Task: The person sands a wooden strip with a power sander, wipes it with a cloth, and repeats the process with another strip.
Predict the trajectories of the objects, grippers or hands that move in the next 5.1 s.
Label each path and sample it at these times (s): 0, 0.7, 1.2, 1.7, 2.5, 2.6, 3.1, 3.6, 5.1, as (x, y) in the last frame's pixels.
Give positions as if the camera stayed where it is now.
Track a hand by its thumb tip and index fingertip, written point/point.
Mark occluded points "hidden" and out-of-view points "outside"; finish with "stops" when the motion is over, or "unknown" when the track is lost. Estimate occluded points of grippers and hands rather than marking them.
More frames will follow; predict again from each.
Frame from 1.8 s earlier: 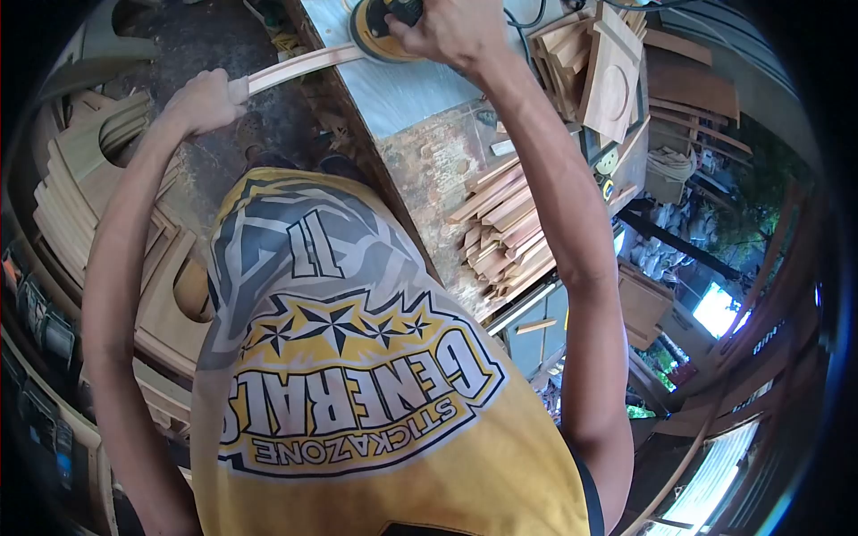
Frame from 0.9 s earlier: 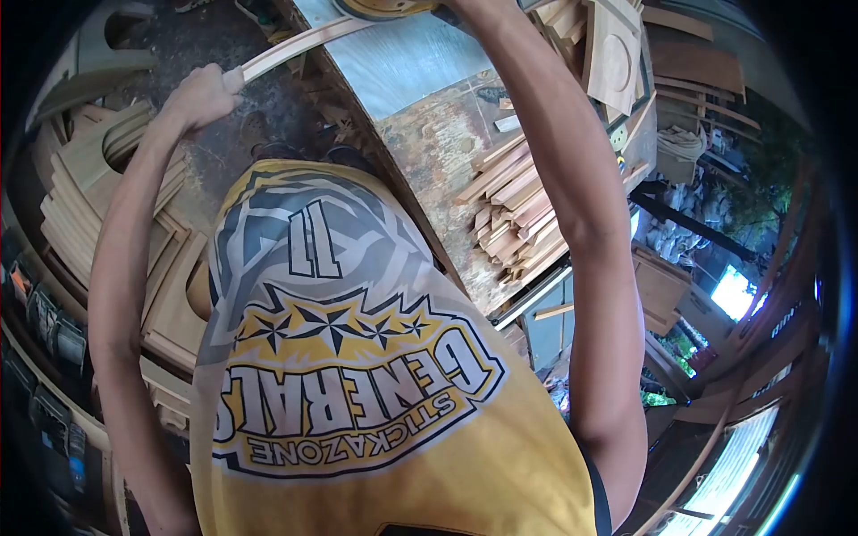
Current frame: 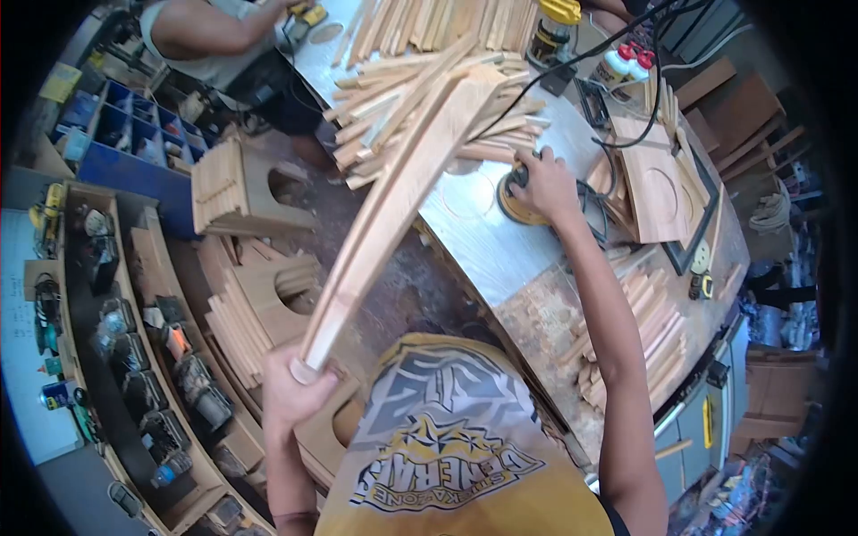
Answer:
yellow and black power sander: (526, 192) (519, 249) (507, 236) (510, 205) (517, 194) (516, 196) (521, 201) (523, 198) (496, 236)
pale wooden strip with a knot: (389, 214) (435, 249) (380, 192) (396, 189) (430, 158) (434, 126) (503, 143) (500, 105) (466, 254)
small brownish cloth: (308, 371) (391, 338) (397, 349) (451, 420) (455, 450) (465, 454) (560, 374) (530, 303) (428, 315)
left hand: (334, 359)/(319, 373) (412, 347)/(399, 354) (430, 344)/(409, 358) (461, 425)/(462, 380) (445, 439)/(435, 341) (439, 439)/(460, 302) (603, 249)/(473, 178) (535, 189)/(450, 141) (434, 315)/(422, 315)
right hand: (516, 184)/(519, 154) (522, 261)/(514, 228) (499, 249)/(501, 215) (498, 207)/(515, 177) (508, 195)/(525, 164) (507, 194)/(524, 164) (513, 195)/(530, 165) (515, 189)/(529, 161) (499, 245)/(496, 212)

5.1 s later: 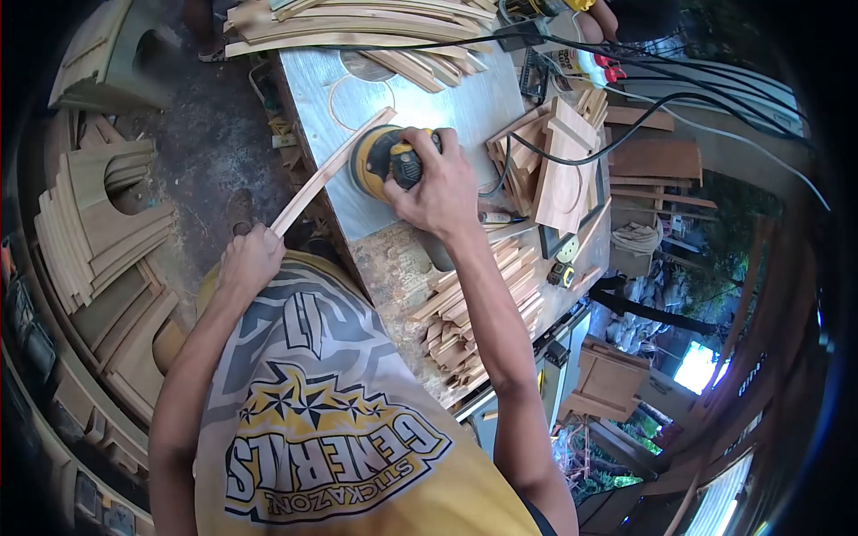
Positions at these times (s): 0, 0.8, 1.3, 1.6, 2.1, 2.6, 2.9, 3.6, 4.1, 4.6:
yellow and black power sander: (395, 163) (390, 168) (385, 158) (383, 167) (461, 136) (480, 145) (468, 123) (482, 104) (487, 136) (560, 213)
pale wooden strip with a knot: (328, 170) (326, 170) (329, 188) (326, 184) (252, 180) outside (368, 10) stops
yellowish grooved wooden strip: hidden hidden hidden hidden hidden hidden hidden outside outside (462, 97)
small brownish cloth: (272, 237) (267, 234) (272, 239) (270, 235) (209, 266) hidden hidden hidden hidden (186, 54)
left hand: (280, 239)/(264, 236) (271, 242)/(265, 238) (275, 245)/(266, 241) (273, 242)/(267, 238) (222, 257)/(211, 261) outside outside outside unknown
right hand: (395, 175)/(407, 136) (391, 182)/(398, 141) (386, 172)/(396, 132) (383, 181)/(393, 140) (442, 132)/(464, 98) (446, 150)/(471, 116) (444, 131)/(474, 106) (464, 108)/(501, 96) (459, 124)/(497, 106) (549, 106)/(533, 79)

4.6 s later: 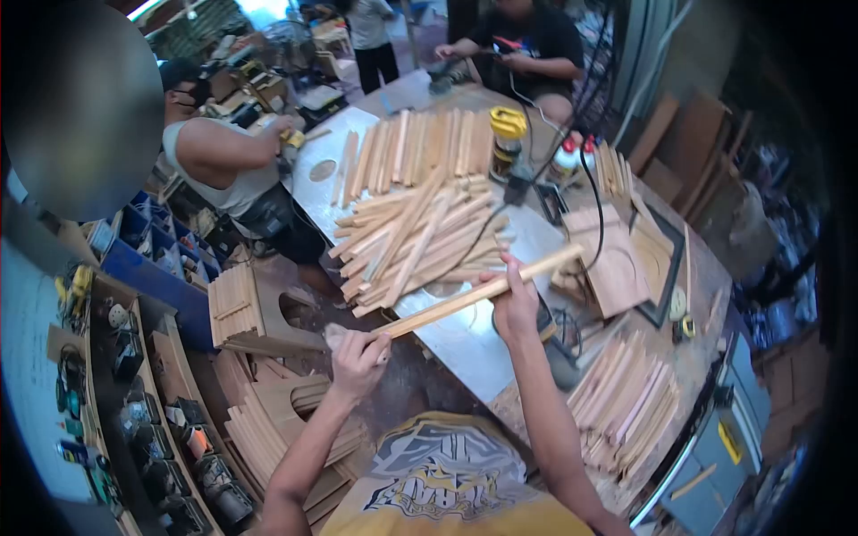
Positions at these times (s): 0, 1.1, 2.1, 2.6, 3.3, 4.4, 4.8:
yellow and black power sander: (543, 322) (543, 322) (479, 329) (430, 352) (464, 340) (438, 346) (505, 307)
yellowish grooved wooden strip: (469, 296) (476, 310) (482, 346) (447, 372) (462, 371) (450, 386) (375, 375)
small brownish cloth: (337, 335) (452, 378) (432, 399) (424, 386) (421, 396) (423, 402) (336, 420)
left hand: (382, 340)/(381, 331) (453, 382)/(458, 384) (439, 406)/(425, 407) (422, 397)/(413, 393) (422, 401)/(409, 397) (420, 407)/(412, 409) (345, 418)/(337, 424)
right hand: (516, 260)/(508, 246) (475, 286)/(473, 279) (497, 325)/(500, 289) (455, 349)/(451, 322) (477, 349)/(474, 319) (459, 360)/(452, 332) (512, 312)/(516, 281)

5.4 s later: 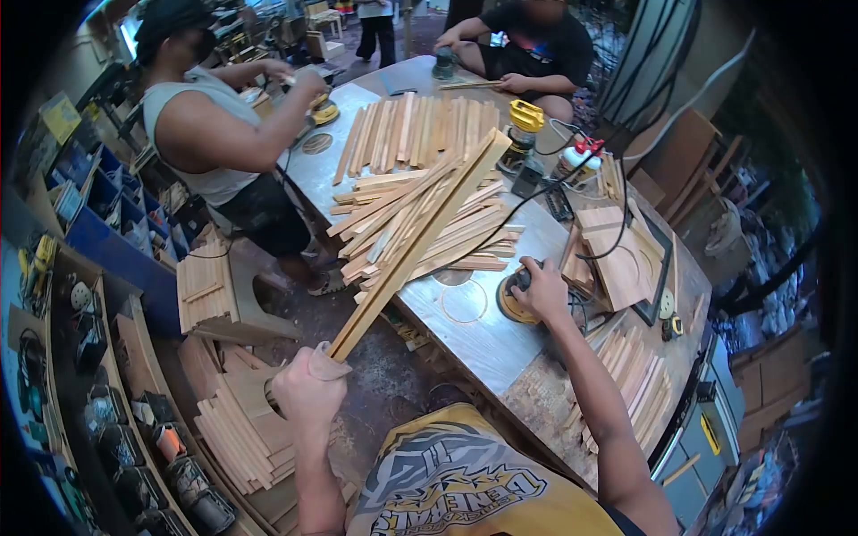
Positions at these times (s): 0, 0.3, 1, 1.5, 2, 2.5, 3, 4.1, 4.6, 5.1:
yellow and black power sander: (520, 291) (528, 292) (530, 316) (511, 310) (496, 305) (450, 325) (447, 326) (475, 304) (504, 267) (506, 266)
yellowish grooved wooden strip: (413, 252) (420, 257) (465, 355) (460, 344) (452, 346) (438, 353) (445, 357) (454, 349) (463, 307) (487, 280)
small brownish cloth: (327, 362) (323, 367) (420, 398) (404, 386) (397, 386) (422, 370) (430, 370) (414, 385) (341, 373) (372, 333)
left hand: (338, 354)/(324, 357) (330, 359)/(319, 355) (421, 399)/(412, 403) (396, 396)/(390, 393) (387, 393)/(383, 390) (417, 379)/(411, 380) (423, 379)/(416, 377) (405, 393)/(401, 393) (347, 353)/(337, 368) (369, 327)/(358, 325)
right hand: (517, 287)/(524, 258) (524, 288)/(531, 260) (528, 308)/(539, 279) (510, 303)/(515, 272) (495, 297)/(500, 269) (454, 333)/(446, 303) (449, 334)/(440, 307) (473, 299)/(472, 271) (500, 264)/(505, 238) (505, 265)/(509, 239)

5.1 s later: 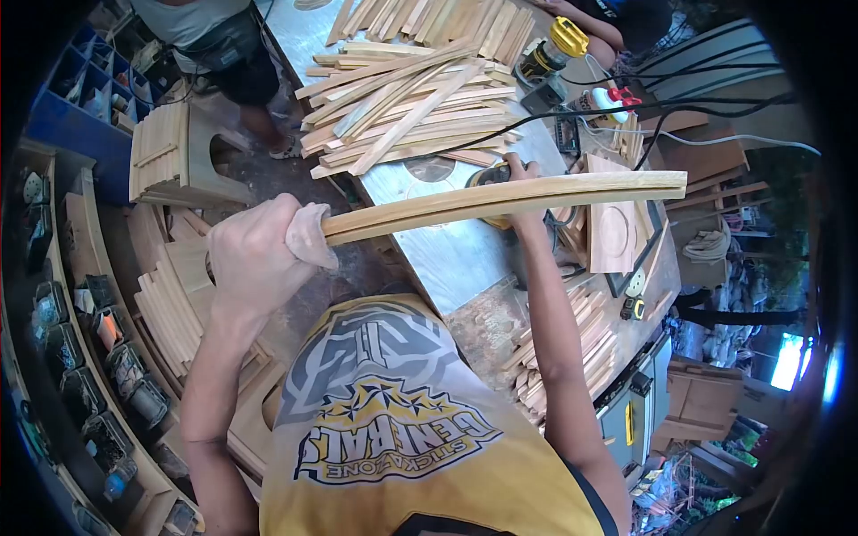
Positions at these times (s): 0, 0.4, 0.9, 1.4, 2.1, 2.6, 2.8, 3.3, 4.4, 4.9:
yellow and black power sander: (493, 181) (517, 205) (517, 205) (517, 205) (495, 211) (467, 209) (432, 229) (420, 243) (494, 201) (454, 227)
yellowish grooved wooden strip: (476, 201) (445, 184) (474, 170) (463, 154) (415, 207) (420, 253) (409, 263) (395, 259) (396, 281) (417, 254)
small brownish cloth: (311, 234) (310, 231) (271, 227) (429, 268) (362, 287) (359, 297) (357, 296) (362, 287) (333, 331) (367, 282)
left hand: (309, 225)/(294, 222) (312, 222)/(297, 223) (284, 231)/(274, 213) (415, 245)/(427, 243) (375, 289)/(364, 288) (357, 305)/(349, 302) (350, 301)/(342, 302) (351, 292)/(347, 291) (328, 337)/(321, 327) (354, 287)/(354, 283)
right hand: (492, 179)/(506, 153) (596, 172)/(613, 161) (541, 209)/(540, 197) (427, 252)/(428, 230) (497, 219)/(505, 182) (471, 213)/(477, 176) (438, 233)/(436, 198) (425, 248)/(420, 219) (490, 199)/(499, 168) (457, 227)/(457, 194)

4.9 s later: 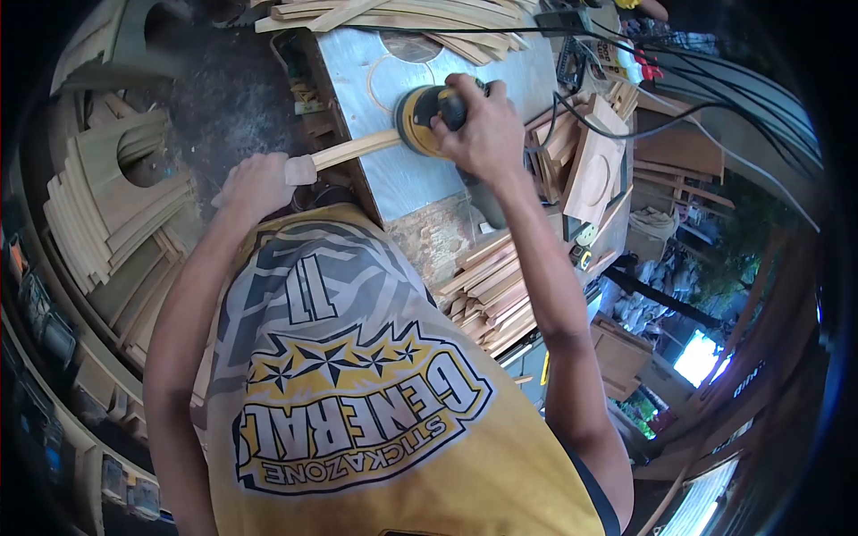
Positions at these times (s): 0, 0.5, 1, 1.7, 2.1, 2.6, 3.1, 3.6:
yellow and black power sander: (434, 118) (438, 129) (430, 138) (476, 106) (483, 109) (484, 108) (474, 108) (495, 106)
yellowish grooved wooden strip: (369, 142) (366, 153) (320, 192) outside outside outside outside outside
small brownish cloth: (299, 170) (293, 182) (233, 232) (59, 179) (49, 149) (143, 95) outside hidden
left hand: (281, 175)/(281, 170) (277, 189)/(277, 183) (226, 236)/(220, 228) (90, 143)/(67, 147) (82, 104)/(55, 113) (169, 83)/(142, 88) outside unknown
right hand: (436, 119)/(450, 80) (436, 131)/(447, 94) (431, 138)/(442, 100) (471, 104)/(498, 77) (484, 106)/(512, 82) (480, 107)/(507, 81) (473, 102)/(493, 78) (489, 98)/(520, 84)

